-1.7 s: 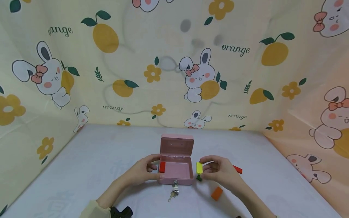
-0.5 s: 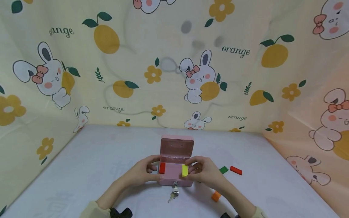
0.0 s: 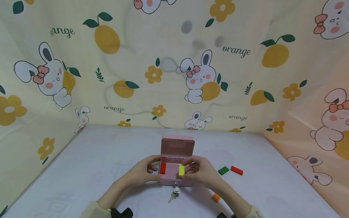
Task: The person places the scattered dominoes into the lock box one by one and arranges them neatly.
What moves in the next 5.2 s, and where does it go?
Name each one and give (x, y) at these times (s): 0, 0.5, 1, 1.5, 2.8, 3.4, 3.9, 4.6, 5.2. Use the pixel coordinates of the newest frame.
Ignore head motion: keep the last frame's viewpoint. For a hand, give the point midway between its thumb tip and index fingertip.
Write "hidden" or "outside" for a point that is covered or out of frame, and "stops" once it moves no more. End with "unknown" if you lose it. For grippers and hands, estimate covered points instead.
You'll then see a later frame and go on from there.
yellow domino: (182, 170) (177, 169) (174, 169) (171, 168) (169, 169) stops
right hand: (185, 171) (181, 169) (178, 168) (175, 168) stops

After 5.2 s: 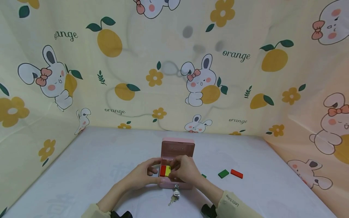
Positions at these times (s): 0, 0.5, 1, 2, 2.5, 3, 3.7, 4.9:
right hand: (173, 170) (172, 170) (173, 171) (173, 170) (173, 170) (174, 167) (190, 165) (224, 187)

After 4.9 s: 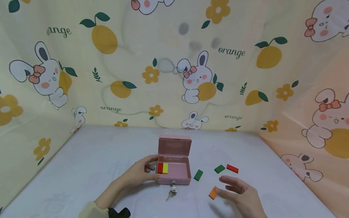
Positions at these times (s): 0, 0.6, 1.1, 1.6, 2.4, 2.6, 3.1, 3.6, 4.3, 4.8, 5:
right hand: (220, 181) (221, 189) (218, 189) (218, 189) stops

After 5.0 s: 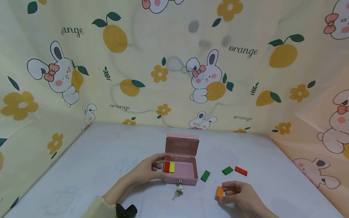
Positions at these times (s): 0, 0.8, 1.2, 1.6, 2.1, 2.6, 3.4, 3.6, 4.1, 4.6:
orange domino: (220, 193) (212, 180) (202, 175) (193, 171) (186, 165) (184, 164) (183, 164) (182, 163) stops
right hand: (223, 190) (215, 180) (206, 175) (197, 170) (189, 164) (188, 164) (186, 164) stops

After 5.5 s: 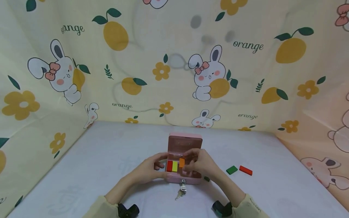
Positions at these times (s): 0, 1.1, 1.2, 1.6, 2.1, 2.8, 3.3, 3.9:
right hand: (186, 162) (184, 165) (184, 166) (184, 166) (184, 167) (185, 163) (203, 161) (213, 170)

